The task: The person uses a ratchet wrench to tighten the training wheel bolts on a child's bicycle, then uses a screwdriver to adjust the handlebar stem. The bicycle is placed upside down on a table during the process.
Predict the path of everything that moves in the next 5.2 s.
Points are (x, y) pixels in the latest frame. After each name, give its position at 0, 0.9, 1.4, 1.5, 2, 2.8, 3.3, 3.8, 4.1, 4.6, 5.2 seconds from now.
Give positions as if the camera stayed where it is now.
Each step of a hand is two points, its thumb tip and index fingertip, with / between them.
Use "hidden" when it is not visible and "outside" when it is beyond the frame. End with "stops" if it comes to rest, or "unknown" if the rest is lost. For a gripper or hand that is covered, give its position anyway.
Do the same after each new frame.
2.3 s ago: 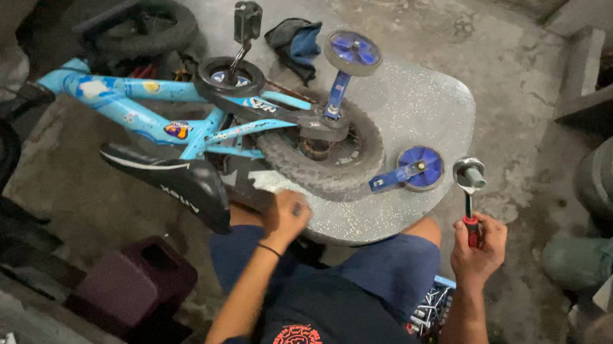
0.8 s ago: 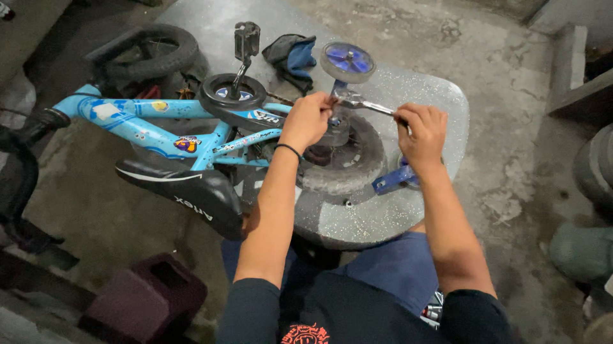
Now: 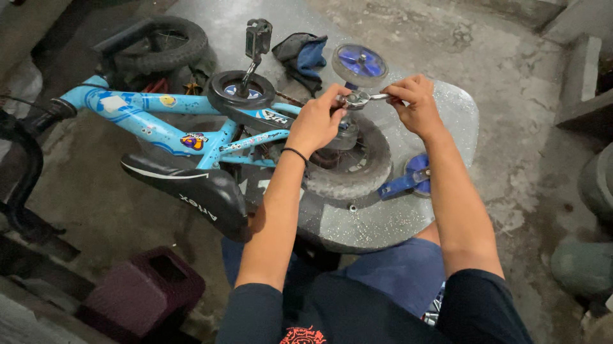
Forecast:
ratchet wrench with red and black handle: (381, 97) (386, 125) (389, 130) (390, 129) (390, 126) (390, 122) (383, 130) (391, 133) (389, 129) (390, 134) (386, 124)
left hand: (342, 111)/(346, 91) (343, 114)/(351, 90) (342, 116)/(351, 88) (342, 118)/(350, 85) (328, 123)/(333, 76) (330, 118)/(341, 85) (343, 113)/(345, 85) (345, 115)/(348, 88) (345, 116)/(346, 89) stops
right hand: (392, 103)/(385, 94) (394, 147)/(389, 121) (406, 155)/(402, 128) (407, 153)/(406, 129) (398, 145)/(405, 131) (394, 138)/(406, 124) (389, 151)/(395, 126) (362, 104)/(361, 109) (366, 104)/(357, 106) (364, 107)/(366, 113) (391, 142)/(396, 129)

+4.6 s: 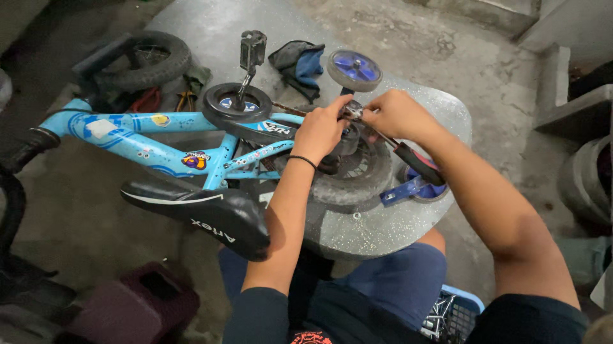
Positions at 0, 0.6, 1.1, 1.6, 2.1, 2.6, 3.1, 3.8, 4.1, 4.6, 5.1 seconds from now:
ratchet wrench with red and black handle: (391, 142) (387, 132) (386, 115) (385, 113) (387, 120) (386, 122) (386, 127) (385, 127) (384, 133) stops
light blue child's bicycle: (225, 151) (224, 151) (225, 152) (225, 152) (222, 145) (222, 137) (225, 139) (225, 132) (225, 135) (216, 132) (218, 126)
left hand: (346, 123)/(349, 95) (345, 122)/(345, 95) (346, 128)/(348, 90) (351, 139)/(342, 95) (352, 156)/(326, 101) (347, 171)/(315, 120) (351, 173)/(313, 126) (371, 164)/(333, 116) (371, 193)/(366, 174) (385, 204)/(378, 180) (347, 170)/(316, 127)
right hand: (366, 115)/(367, 122) (393, 150)/(397, 138) (391, 119)/(401, 118) (391, 117)/(401, 114) (397, 124)/(403, 125) (397, 127)/(404, 129) (399, 131)/(406, 135) (391, 133)/(407, 139) (389, 137)/(405, 146) (383, 140)/(398, 148) (385, 136)/(403, 146)

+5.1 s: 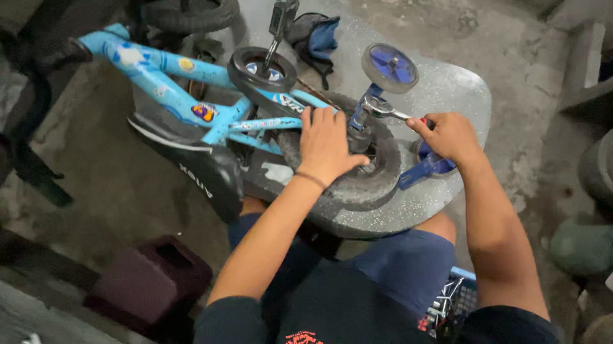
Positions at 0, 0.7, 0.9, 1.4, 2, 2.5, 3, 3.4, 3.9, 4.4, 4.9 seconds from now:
ratchet wrench with red and black handle: (404, 117) (396, 121) (400, 118) (387, 118) (389, 122) (380, 150) (376, 172) (369, 174) (358, 200) (359, 202) (366, 200)
light blue child's bicycle: (235, 112) (230, 98) (226, 91) (203, 125) (204, 134) (210, 88) (212, 91) (204, 100) (198, 114) (245, 86) (272, 83)
left hand: (367, 161)/(336, 114) (368, 138)/(337, 102) (367, 137)/(338, 97) (341, 173)/(329, 118) (347, 158)/(329, 126) (349, 169)/(328, 133) (344, 166)/(334, 134) (340, 169)/(323, 145) (330, 196)/(317, 169) (336, 192)/(331, 169) (341, 196)/(342, 165)
right hand: (409, 124)/(426, 134) (397, 123)/(417, 128) (399, 121)/(420, 128) (388, 124)/(406, 123) (387, 126)/(409, 137) (375, 157)/(398, 169) (371, 180)/(388, 192) (373, 184)/(378, 206) (369, 215)/(368, 233) (352, 227)/(360, 232) (355, 226)/(359, 229)

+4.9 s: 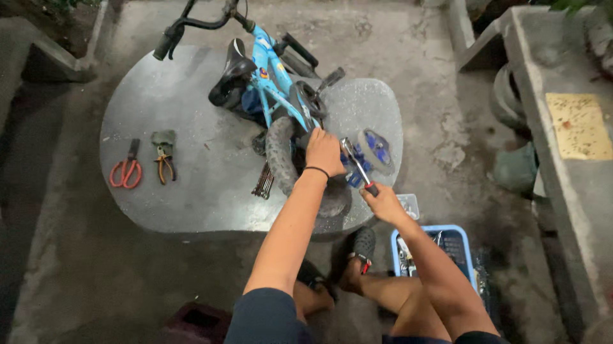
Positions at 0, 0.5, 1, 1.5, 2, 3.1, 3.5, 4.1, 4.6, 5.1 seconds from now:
ratchet wrench with red and black handle: (361, 170) (365, 176) (369, 172) (359, 176) (383, 159) (395, 106) (391, 105) (390, 106) (388, 108) (386, 129)
light blue child's bicycle: (275, 94) (287, 91) (291, 88) (266, 84) (252, 79) (252, 110) (245, 98) (253, 125) (252, 123) (246, 124)
left hand: (343, 167)/(336, 146) (265, 34)/(230, 37) (259, 63)/(252, 73) (241, 82)/(237, 86) (233, 118)/(223, 114) (242, 163)/(226, 162) (322, 118)/(303, 92) (356, 123)/(350, 117) (356, 119)/(350, 111) (340, 118)/(335, 93)
right hand: (361, 192)/(365, 195) (365, 196)/(370, 195) (368, 186)/(371, 186) (348, 175)/(364, 161) (374, 155)/(378, 136) (390, 117)/(376, 93) (381, 116)/(375, 106) (381, 116)/(376, 106) (381, 117)/(376, 109) (384, 134)/(384, 124)

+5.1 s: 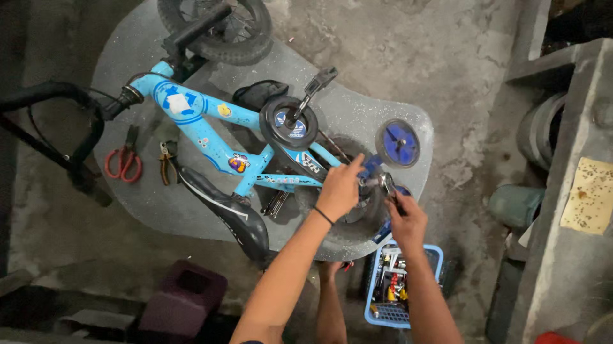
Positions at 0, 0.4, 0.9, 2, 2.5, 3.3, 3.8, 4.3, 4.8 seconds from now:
ratchet wrench with red and black handle: (394, 199) (387, 209) (373, 213) (375, 216) (372, 216) (374, 219) (352, 211) (372, 217) (376, 208)
light blue child's bicycle: (262, 161) (262, 161) (266, 160) (268, 161) (267, 159) (271, 163) (270, 169) (276, 163) (270, 164)
left hand: (356, 182)/(361, 156) (351, 179)/(358, 163) (351, 177)/(357, 156) (366, 188)/(369, 176) (366, 186)/(368, 176) (363, 188)/(369, 164) (364, 187)/(379, 169) (369, 183)/(376, 159) (367, 179)/(359, 163)
right hand: (390, 203)/(394, 192) (381, 211)/(391, 199) (370, 204)/(378, 194) (372, 202)/(377, 191) (363, 230)/(387, 210) (358, 233)/(382, 208) (336, 209)/(363, 196) (376, 222)/(363, 211) (381, 210)/(366, 220)

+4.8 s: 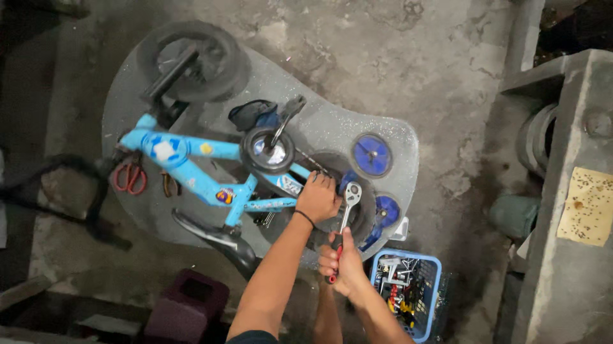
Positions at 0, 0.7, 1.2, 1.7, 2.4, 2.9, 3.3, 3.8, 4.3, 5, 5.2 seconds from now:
ratchet wrench with red and black handle: (343, 227) (344, 223) (345, 223) (381, 208) (320, 227) (327, 234) (329, 227) (372, 226) (324, 226) (373, 225) (375, 224)
left hand: (339, 199)/(331, 183) (251, 207)/(243, 170) (252, 196)/(250, 157) (252, 195)/(250, 158) (253, 205)/(252, 168) (256, 204)/(255, 170) (332, 218)/(338, 192) (339, 216)/(338, 193) (336, 203)/(339, 195) stops
right hand: (347, 229)/(333, 240) (349, 221)/(338, 235) (331, 236)/(335, 231) (391, 230)/(383, 219) (306, 227)/(307, 228) (315, 240)/(317, 238) (313, 234)/(315, 234) (378, 243)/(369, 230) (319, 233)/(313, 227) (380, 241)/(377, 230) (381, 237)/(382, 228)

